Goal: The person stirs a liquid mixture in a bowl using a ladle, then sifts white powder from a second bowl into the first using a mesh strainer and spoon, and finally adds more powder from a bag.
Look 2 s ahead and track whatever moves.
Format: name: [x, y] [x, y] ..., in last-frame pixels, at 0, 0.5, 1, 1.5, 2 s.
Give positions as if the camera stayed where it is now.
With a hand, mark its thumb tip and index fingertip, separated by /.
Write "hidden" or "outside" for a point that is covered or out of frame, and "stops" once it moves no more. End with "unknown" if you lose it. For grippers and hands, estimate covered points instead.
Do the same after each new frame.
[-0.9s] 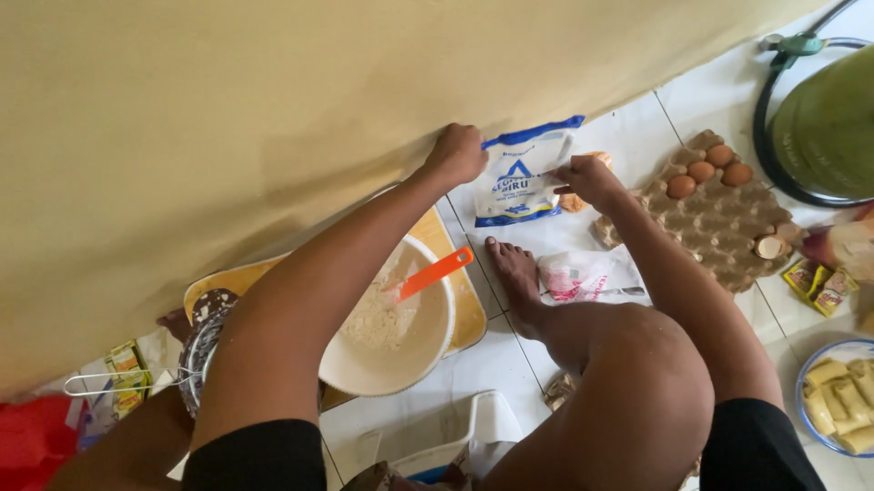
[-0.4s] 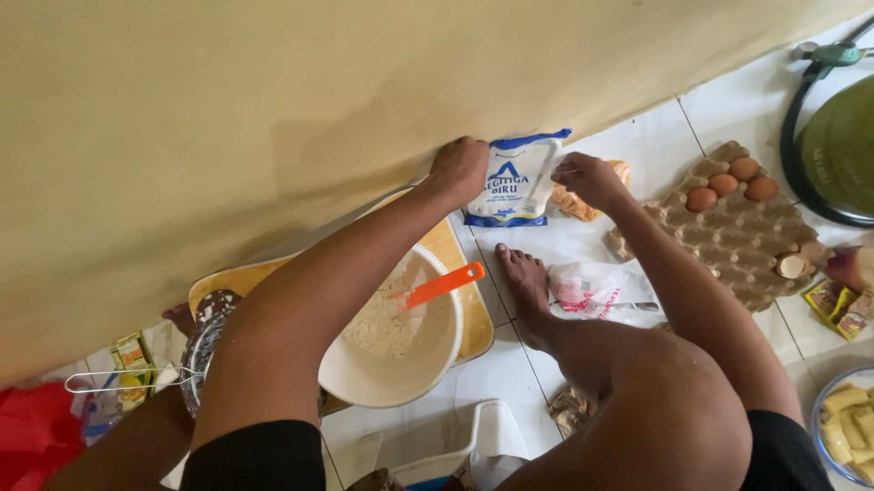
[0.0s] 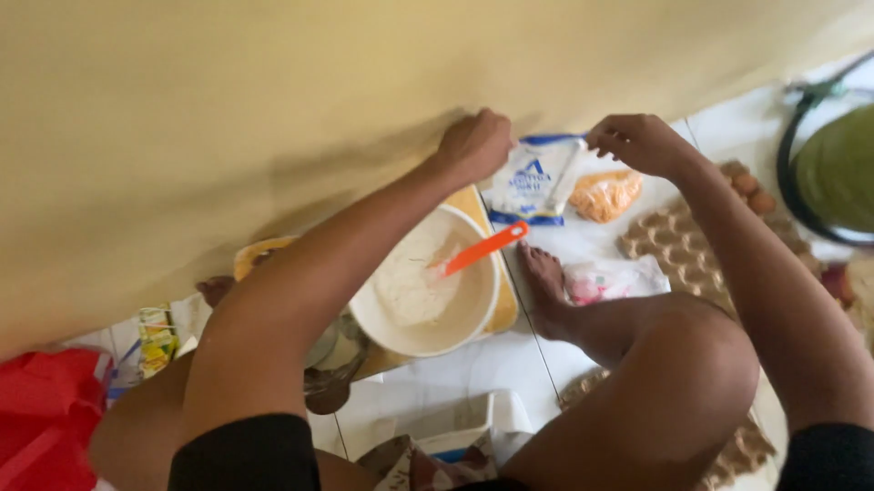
orange plastic ladle: [478, 252] [478, 252] [478, 252] [451, 252] [449, 238]
left hand: [506, 146]/[496, 146] [394, 215]/[397, 216] [329, 222]/[328, 220] [324, 241]/[317, 242] [337, 239]/[344, 214]
right hand: [595, 138]/[589, 142] [510, 247]/[524, 229] [501, 240]/[505, 241] [490, 274]/[454, 238] [485, 241]/[463, 224]

